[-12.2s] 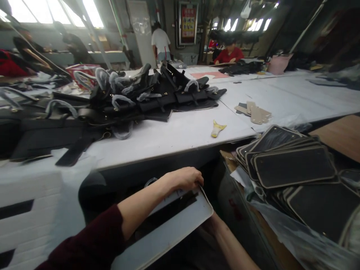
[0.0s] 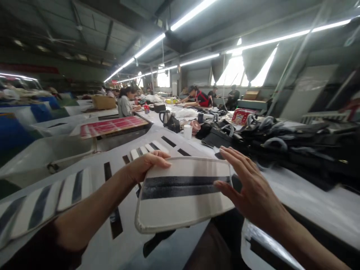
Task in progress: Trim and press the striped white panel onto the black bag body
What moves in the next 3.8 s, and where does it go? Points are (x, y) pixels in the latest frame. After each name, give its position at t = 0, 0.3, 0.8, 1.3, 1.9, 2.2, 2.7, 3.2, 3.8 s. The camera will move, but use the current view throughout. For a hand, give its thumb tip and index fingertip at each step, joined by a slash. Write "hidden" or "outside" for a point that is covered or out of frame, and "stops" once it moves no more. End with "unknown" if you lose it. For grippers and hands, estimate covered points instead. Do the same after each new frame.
striped white panel with black lining: (184, 189) (251, 230) outside outside outside outside outside (351, 266) outside
left hand: (167, 166)/(176, 165) (202, 147)/(224, 174) (278, 230)/(285, 232) (287, 225)/(289, 229) (280, 221)/(280, 223) (277, 227)/(280, 229) (292, 262)/(274, 239) (287, 252)/(278, 245) (267, 249)/(275, 253)
right hand: (216, 182)/(219, 154) (269, 204)/(279, 207) outside outside outside outside outside outside outside

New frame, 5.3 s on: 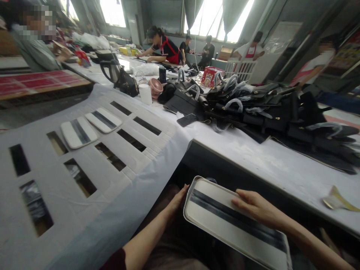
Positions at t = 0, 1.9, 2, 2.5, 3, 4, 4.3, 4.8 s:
black bag body with pale slotted base: (233, 229) hidden (237, 222) (237, 222) (237, 221) (240, 224) (242, 221) (244, 215)
striped white panel with black lining: (235, 223) (238, 215) (239, 216) (239, 215) (239, 216) (242, 218) stops
right hand: (232, 199)/(242, 208) (202, 212)/(197, 189) (202, 213)/(197, 189) (200, 212)/(194, 194) (196, 212)/(193, 196) (198, 212)/(199, 187) (199, 212)/(199, 187) (200, 215)/(199, 186)

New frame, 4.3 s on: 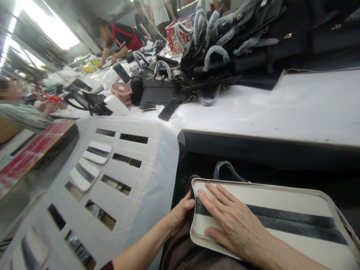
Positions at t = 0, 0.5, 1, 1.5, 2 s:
black bag body with pale slotted base: (269, 225) (267, 219) (265, 226) (262, 229) (269, 229)
striped white panel with black lining: (269, 220) (267, 217) (265, 224) (262, 225) (268, 225)
left hand: (194, 202)/(202, 188) (201, 203)/(204, 184) (193, 200)/(197, 184) (195, 206)/(195, 184) unknown
right hand: (208, 226)/(197, 196) (213, 225)/(197, 195) (212, 229)/(195, 197) (209, 238)/(196, 198) (218, 251)/(209, 190)

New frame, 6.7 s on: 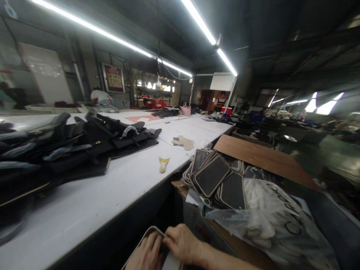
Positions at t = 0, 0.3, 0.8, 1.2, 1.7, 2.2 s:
black bag body with pale slotted base: (151, 255) outside outside outside outside outside
striped white panel with black lining: (155, 261) outside outside outside outside outside
left hand: (155, 250)/(164, 238) (152, 256)/(159, 244) (153, 231)/(159, 226) (155, 235)/(165, 224) (159, 261)/(165, 255) (151, 259)/(156, 257)
right hand: (165, 240)/(168, 241) (167, 244)/(164, 235) (166, 241)/(163, 236) (174, 250)/(172, 246) (174, 252)/(173, 243) (175, 259)/(168, 238)

